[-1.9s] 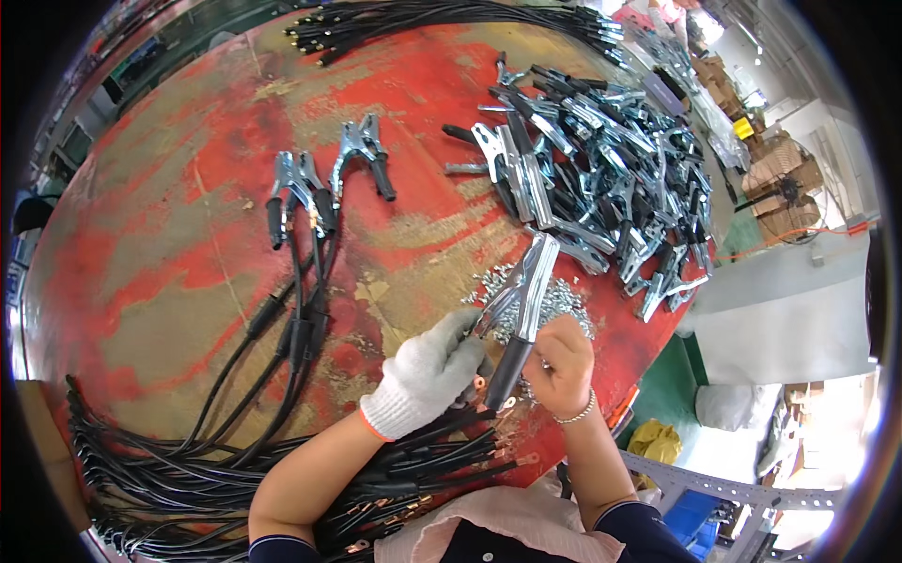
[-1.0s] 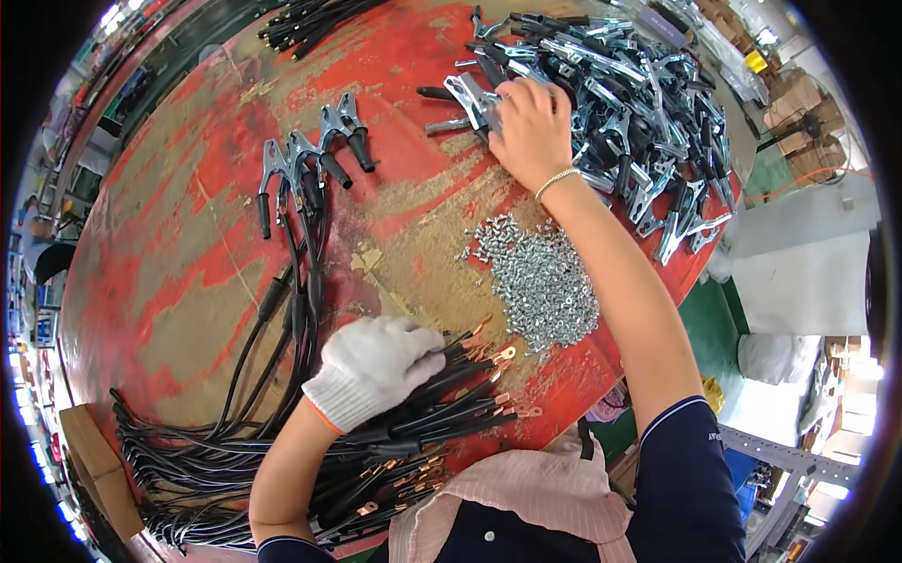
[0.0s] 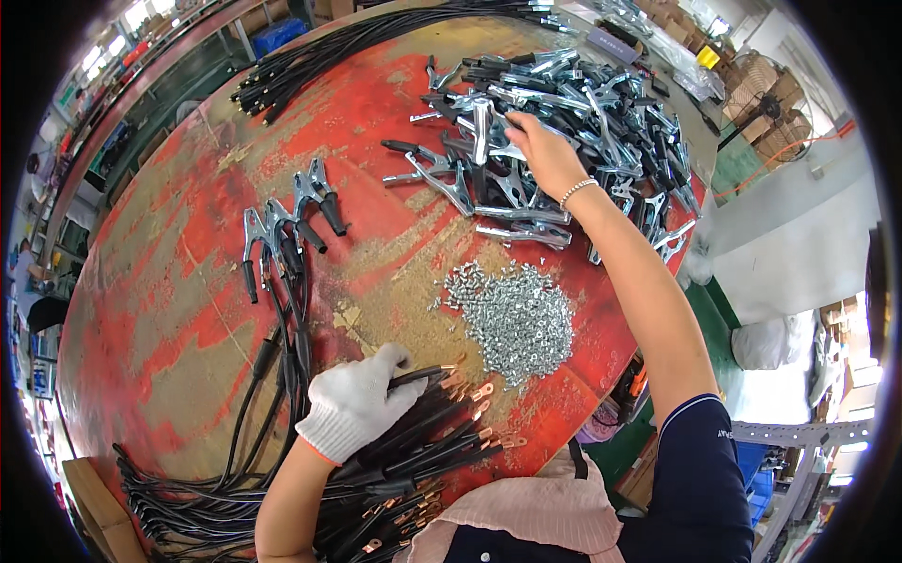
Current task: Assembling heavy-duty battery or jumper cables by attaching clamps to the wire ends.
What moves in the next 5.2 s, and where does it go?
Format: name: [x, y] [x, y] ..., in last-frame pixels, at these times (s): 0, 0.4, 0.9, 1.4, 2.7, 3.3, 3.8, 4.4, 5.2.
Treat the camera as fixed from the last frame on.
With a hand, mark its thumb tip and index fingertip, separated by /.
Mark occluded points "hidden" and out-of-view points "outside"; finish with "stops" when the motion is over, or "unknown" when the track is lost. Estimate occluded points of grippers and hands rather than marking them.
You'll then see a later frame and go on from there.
metal clamp with black grip: hidden [532, 147] [532, 139] [531, 122] [536, 332] [526, 339] [523, 342] [433, 277] [528, 337]
black cable with copper lug: [420, 374] [417, 363] [416, 345] [411, 348] [443, 361] [443, 361] [446, 360] [446, 357] [444, 353]
left hand: [414, 383]/[394, 376] [423, 375]/[419, 382] [418, 355]/[422, 357] [414, 361]/[418, 356] [454, 363]/[446, 369] [451, 366]/[443, 368] [455, 357]/[456, 347] [414, 314]/[430, 317] [448, 357]/[450, 323]
right hand: [511, 131]/[511, 117] [528, 125]/[527, 121] [526, 113]/[524, 113] [536, 109]/[534, 113] [560, 324]/[536, 303] [545, 342]/[523, 313] [546, 344]/[519, 318] [471, 334]/[456, 330] [517, 316]/[487, 326]

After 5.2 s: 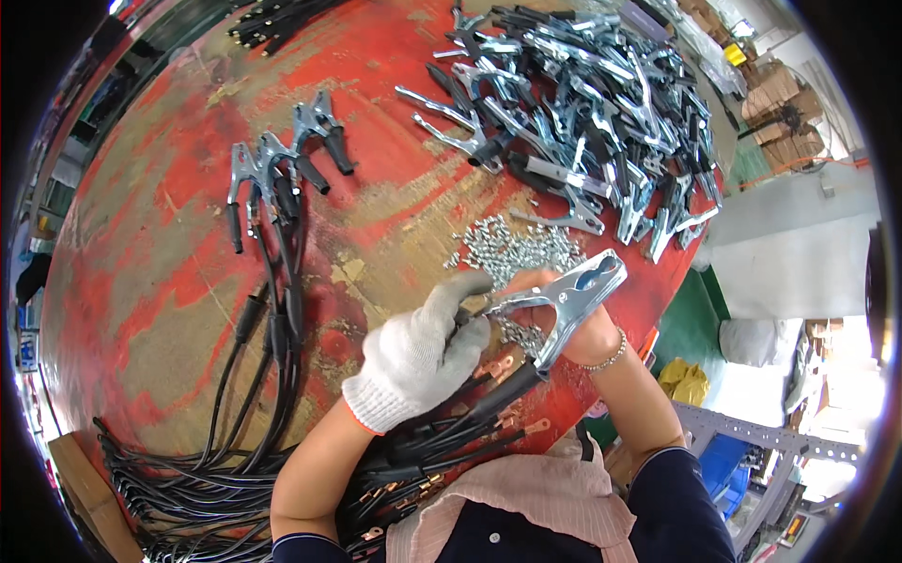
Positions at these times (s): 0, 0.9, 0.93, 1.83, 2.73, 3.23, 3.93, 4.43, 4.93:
metal clamp with black grip: [564, 307] [512, 271] [516, 270] [531, 267] [530, 263] [530, 263] [440, 183] [260, 159] [253, 160]
black cable with copper lug: [465, 318] [474, 299] [472, 298] [472, 304] [468, 306] [472, 305] [393, 230] [263, 220] [277, 234]
metal clamp with black grip: [561, 175] [561, 175] [561, 175] [561, 175] [561, 175] [561, 175] [561, 175] [561, 175] [547, 142]
left hand: [470, 323]/[474, 283] [461, 306]/[466, 282] [466, 310]/[470, 284] [474, 320]/[480, 290] [472, 319]/[479, 289] [471, 319]/[477, 289] [384, 258]/[378, 216] [281, 228]/[258, 216] [429, 372]/[414, 357]
right hand: [550, 281]/[510, 288] [552, 349]/[556, 339] [550, 341]/[555, 331] [493, 305]/[497, 291] [488, 305]/[495, 289] [500, 323]/[497, 293] [563, 247]/[568, 214] [585, 183]/[587, 165] [586, 177]/[589, 159]

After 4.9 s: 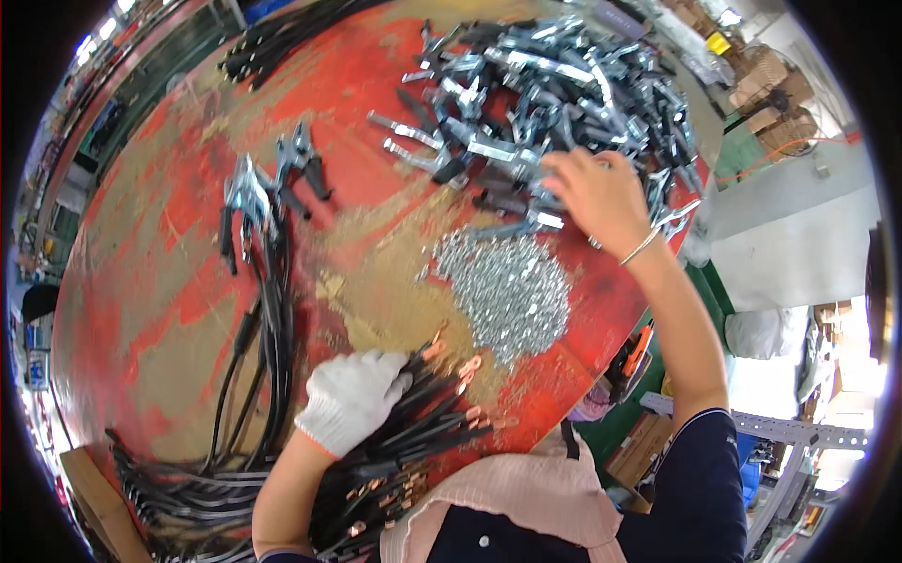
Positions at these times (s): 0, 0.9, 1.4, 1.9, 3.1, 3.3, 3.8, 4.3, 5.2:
metal clamp with black grip: [510, 158] [633, 235] [531, 316] [523, 343] [436, 270] [381, 252] [511, 311] [519, 321] [407, 277]
black cable with copper lug: [414, 360] [392, 303] [431, 356] [440, 361] [394, 300] [386, 290] [436, 331] [440, 339] hidden
left hand: [408, 379]/[396, 366] [393, 318]/[401, 331] [438, 361]/[435, 368] [444, 368]/[437, 373] [412, 310]/[423, 310] [385, 292]/[404, 300] [433, 342]/[440, 327] [439, 353]/[444, 333] [401, 312]/[419, 304]
right hand: [549, 187]/[552, 170] [663, 245]/[644, 218] [573, 280]/[537, 279] [555, 328]/[538, 312] [495, 274]/[492, 239] [450, 288]/[454, 272] [467, 309]/[460, 290] [474, 330]/[460, 323] [524, 363]/[526, 354]

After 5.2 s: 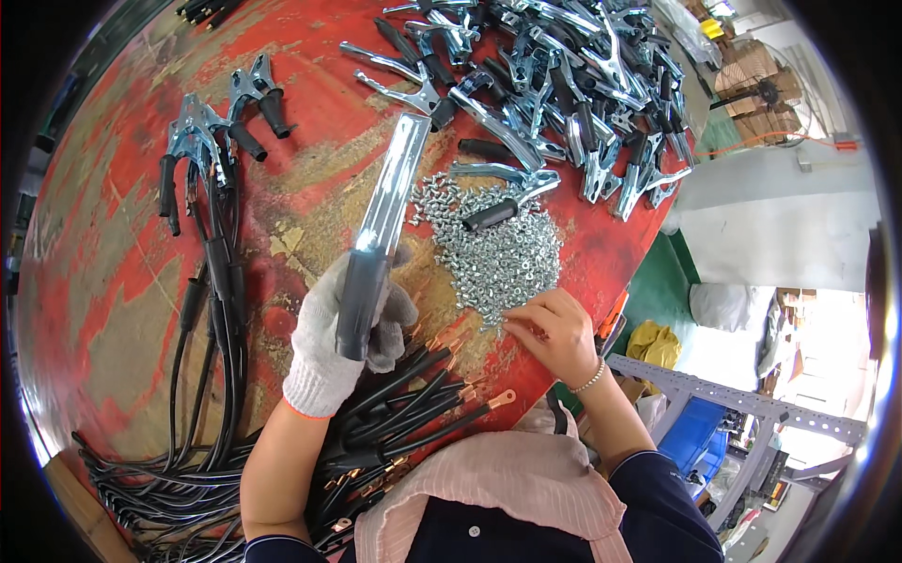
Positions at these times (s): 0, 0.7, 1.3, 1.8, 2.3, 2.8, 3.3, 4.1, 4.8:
metal clamp with black grip: [381, 225] [484, 238] [479, 236] [478, 239] [477, 236] [477, 232] [204, 120] [230, 121] [230, 121]
black cable with copper lug: hidden [414, 283] [412, 281] [411, 280] [409, 280] [412, 277] [190, 207] [225, 211] [225, 211]
metal clamp with black grip: [498, 131] [498, 131] [498, 131] [498, 131] [498, 131] [498, 131] [498, 131] [576, 142] [543, 276]
black cable with copper lug: hidden hidden hidden hidden hidden hidden hidden [405, 307] [388, 300]
left hand: [377, 267]/[395, 257] [414, 301]/[419, 270] [411, 300]/[417, 265] [411, 301]/[416, 267] [407, 300]/[415, 266] [404, 299]/[415, 267] [209, 193]/[194, 185] [397, 309]/[382, 297] [393, 317]/[399, 311]
right hand: [511, 326]/[514, 316] [439, 283]/[441, 264] [425, 286]/[433, 268] [426, 287]/[433, 264] [448, 308]/[433, 279] [453, 312]/[442, 283] [515, 181]/[521, 139] [590, 194]/[582, 166] [579, 292]/[562, 240]

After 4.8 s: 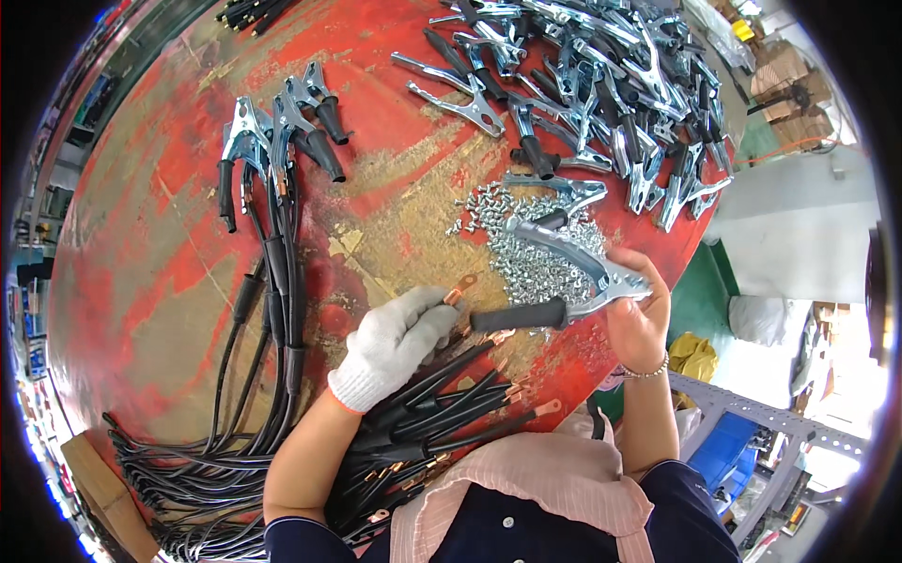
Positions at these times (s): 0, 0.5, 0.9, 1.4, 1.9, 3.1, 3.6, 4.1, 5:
metal clamp with black grip: [589, 284] [556, 303] [553, 308] [550, 318] [544, 319] [535, 324] [539, 321] [534, 319] [466, 233]
black cable with copper lug: [443, 303] [464, 334] [451, 338] [450, 341] [449, 341] [466, 329] [469, 327] [465, 326] [433, 252]
left hand: [447, 319]/[452, 314] [472, 348]/[464, 342] [475, 357]/[468, 345] [465, 359]/[474, 335] [472, 351]/[474, 327] [476, 340]/[473, 333] [474, 338]/[475, 321] [473, 335]/[476, 319] [431, 262]/[445, 258]
right hand: [622, 300]/[607, 250] [604, 290]/[566, 253] [605, 308]/[561, 259] [605, 333]/[557, 268] [587, 323]/[559, 271] [575, 333]/[553, 277] [577, 331]/[555, 276] [574, 331]/[551, 276] [494, 246]/[495, 236]

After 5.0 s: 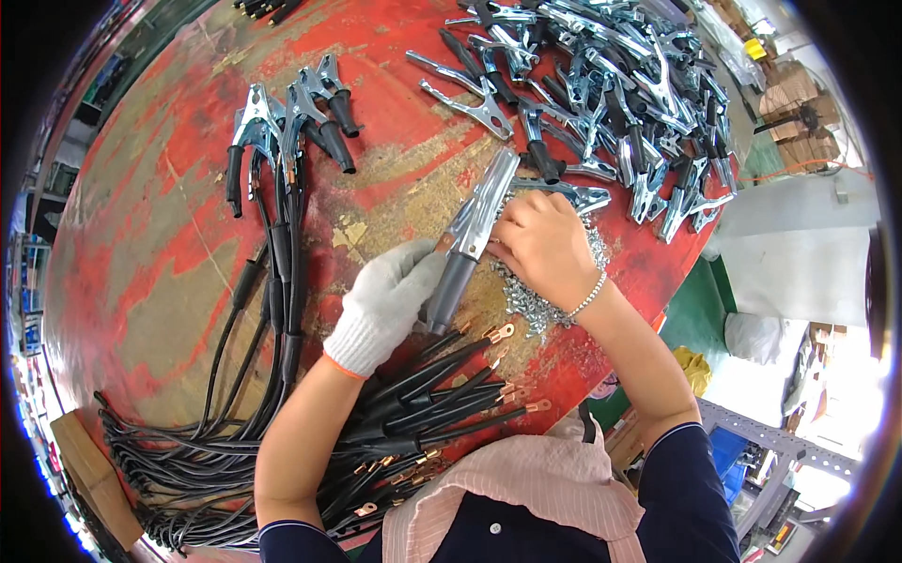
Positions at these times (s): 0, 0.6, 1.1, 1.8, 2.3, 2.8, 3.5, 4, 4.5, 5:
metal clamp with black grip: [471, 232] [542, 276] [547, 295] [443, 243] [450, 245] [516, 258] [525, 254] stops
black cable with copper lug: [437, 249] [466, 295] [473, 304] hidden hidden [454, 294] stops
left hand: [435, 258]/[448, 256] [468, 310]/[469, 298] [473, 321]/[475, 316] [436, 282]/[447, 262] [438, 278]/[447, 257] [460, 306]/[466, 277] stops
right hand: [497, 247]/[499, 237] [497, 246]/[496, 238] [499, 285]/[493, 286] [571, 325]/[567, 310] [561, 338]/[565, 328] [502, 298]/[508, 283] [482, 290]/[486, 275] stops

